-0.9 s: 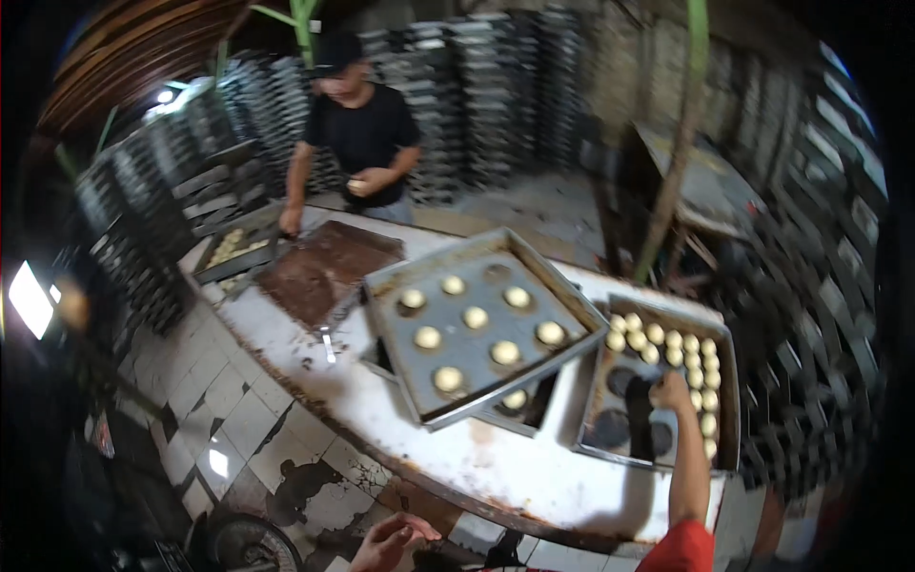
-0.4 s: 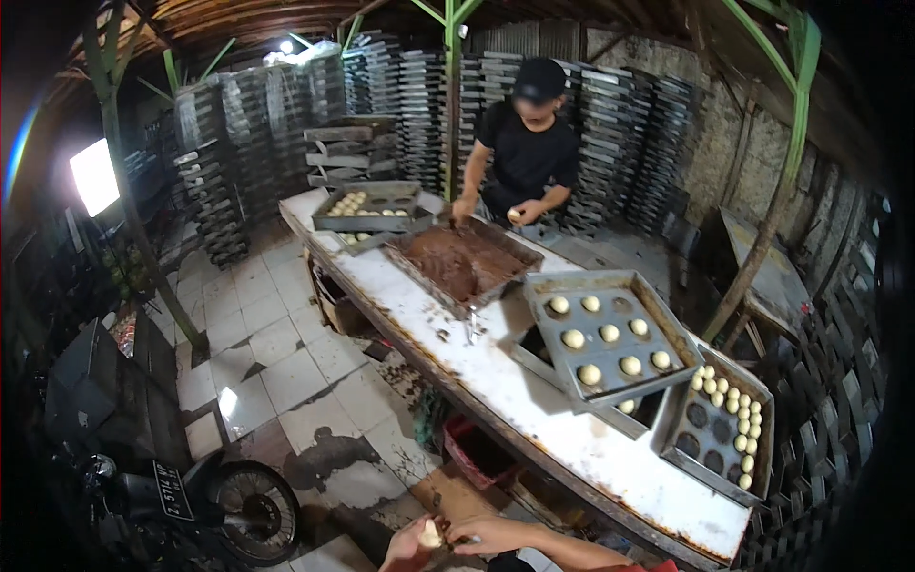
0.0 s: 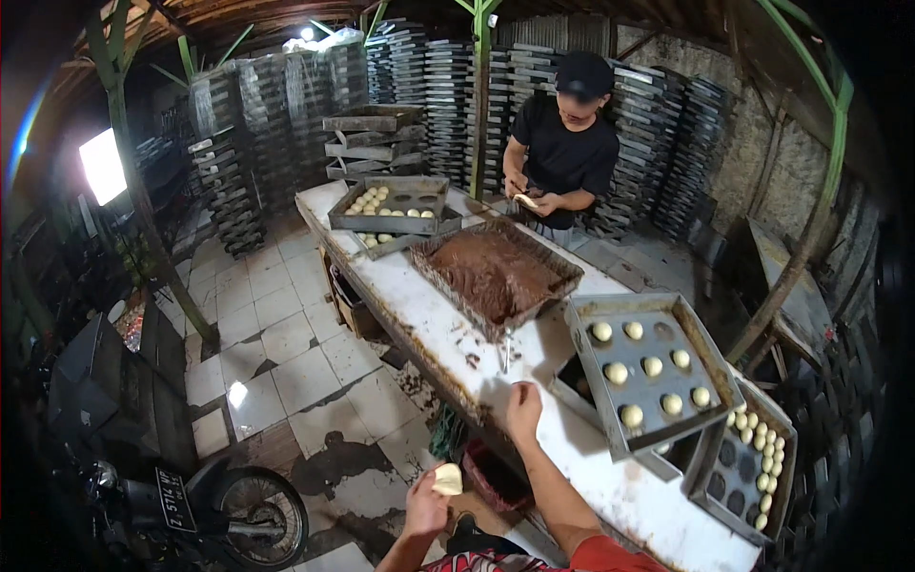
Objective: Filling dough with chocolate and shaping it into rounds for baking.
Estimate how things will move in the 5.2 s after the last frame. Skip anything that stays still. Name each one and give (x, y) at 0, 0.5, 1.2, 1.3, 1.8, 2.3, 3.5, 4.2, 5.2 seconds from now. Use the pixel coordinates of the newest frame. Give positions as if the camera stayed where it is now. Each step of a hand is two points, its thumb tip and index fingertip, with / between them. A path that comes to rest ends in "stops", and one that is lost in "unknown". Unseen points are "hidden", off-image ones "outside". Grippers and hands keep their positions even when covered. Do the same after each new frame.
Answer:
pale dough ball: (448, 479) (463, 345) (458, 286) (466, 273) (429, 339) (526, 440) hidden (678, 308) (776, 393)
metal spoon: (505, 355) (505, 355) (505, 323) (497, 339) (511, 347) (510, 350) (510, 350) (510, 350) hidden
pale dough ball: (761, 521) (761, 521) (761, 521) (761, 521) (761, 521) (761, 521) (761, 521) (761, 521) (660, 571)
left hand: (436, 478)/(445, 467) (472, 393)/(472, 384) (452, 336)/(467, 341) (460, 327)/(480, 330) (420, 374)/(432, 358) (508, 468)/(521, 452) (616, 548)/(626, 532) unknown
right hand: (511, 389)/(513, 388) (508, 352)/(506, 345) (519, 321)/(516, 321) (511, 338)/(508, 333) (508, 366)/(511, 358) (518, 486)/(524, 474) (655, 550)/(659, 545) (660, 339)/(669, 332) outside

